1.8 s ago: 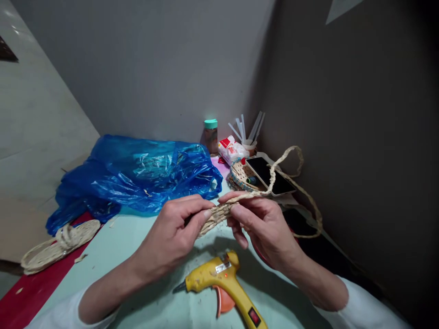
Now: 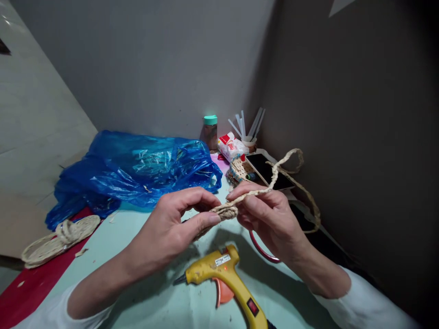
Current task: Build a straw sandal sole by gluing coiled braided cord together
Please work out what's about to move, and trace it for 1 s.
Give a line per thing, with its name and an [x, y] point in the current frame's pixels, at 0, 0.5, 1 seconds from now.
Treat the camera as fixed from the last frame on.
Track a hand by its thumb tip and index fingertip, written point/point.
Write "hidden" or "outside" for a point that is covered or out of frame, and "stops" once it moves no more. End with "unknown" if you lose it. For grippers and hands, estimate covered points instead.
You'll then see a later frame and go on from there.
coiled straw sole with trailing braid: [214, 218] [219, 214] [226, 226]
left hand: [221, 212]/[223, 217] [221, 211]/[225, 209] [226, 224]/[230, 229]
right hand: [242, 196]/[229, 201] [243, 194]/[234, 205] [237, 199]/[235, 209]

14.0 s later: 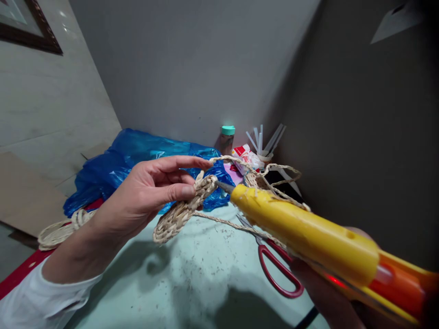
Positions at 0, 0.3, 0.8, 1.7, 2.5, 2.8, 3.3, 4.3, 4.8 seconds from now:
coiled straw sole with trailing braid: [184, 209] [185, 210] [186, 208] [176, 175] [226, 222] [224, 221] [224, 222] [223, 222] [225, 237]
yellow hot glue gun: [329, 251] [329, 242] [327, 220] [209, 273] [231, 276] stops
left hand: [205, 187]/[210, 165] [204, 191]/[212, 167] [200, 196]/[212, 173] [183, 173]/[188, 165] [228, 222]/[239, 218] [226, 218]/[238, 217] [231, 218]/[235, 215] [234, 216]/[233, 208] [239, 218]/[232, 210]

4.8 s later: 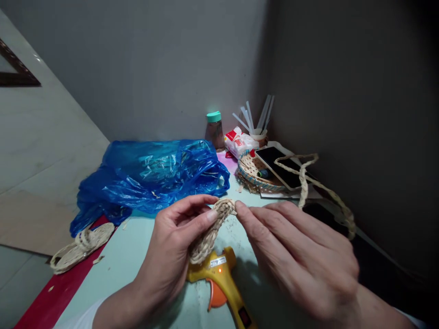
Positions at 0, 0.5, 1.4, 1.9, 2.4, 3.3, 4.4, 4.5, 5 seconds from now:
coiled straw sole with trailing braid: [211, 231] [216, 239] [231, 240] [240, 247] [235, 237] [235, 240] [222, 247] [223, 250] [220, 268]
left hand: [224, 208]/[219, 200] [225, 212]/[224, 199] [230, 216]/[227, 213] [232, 221]/[233, 211] [219, 213]/[216, 206] [214, 216]/[212, 209] [206, 230]/[204, 226] [208, 230]/[205, 220] [207, 225]/[222, 217]
right hand: [251, 222]/[241, 206] [248, 221]/[239, 206] [247, 219]/[235, 212] [244, 230]/[234, 217] [245, 220]/[235, 223] [244, 226]/[235, 227] [240, 243]/[232, 258] [236, 244]/[230, 258] [232, 237]/[223, 244]

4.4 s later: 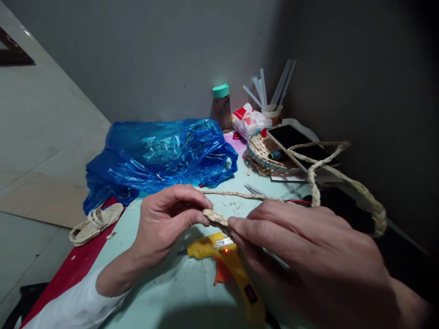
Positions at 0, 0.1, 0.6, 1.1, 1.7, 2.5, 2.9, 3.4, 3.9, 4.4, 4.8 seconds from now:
coiled straw sole with trailing braid: [230, 230] [231, 234] [227, 251] [235, 231] [239, 224] [242, 208] [232, 228] [233, 217] [225, 208] [226, 207] [226, 211]
left hand: [212, 212]/[209, 209] [213, 212]/[211, 202] [213, 207]/[230, 200] [217, 205]/[222, 196] [206, 190]/[222, 185] [205, 204]/[201, 228] [207, 245]/[219, 250] [207, 245]/[212, 238] [210, 235]/[205, 226] [213, 240]/[211, 227] [213, 245]/[210, 231]
right hand: [249, 227]/[240, 242] [245, 228]/[238, 242] [240, 220]/[231, 228] [216, 243]/[230, 219] [241, 234]/[236, 219] [252, 215]/[237, 208] [249, 240]/[230, 237] [235, 252]/[218, 257] [238, 239]/[220, 236] [240, 230]/[224, 229] [242, 216]/[225, 196]

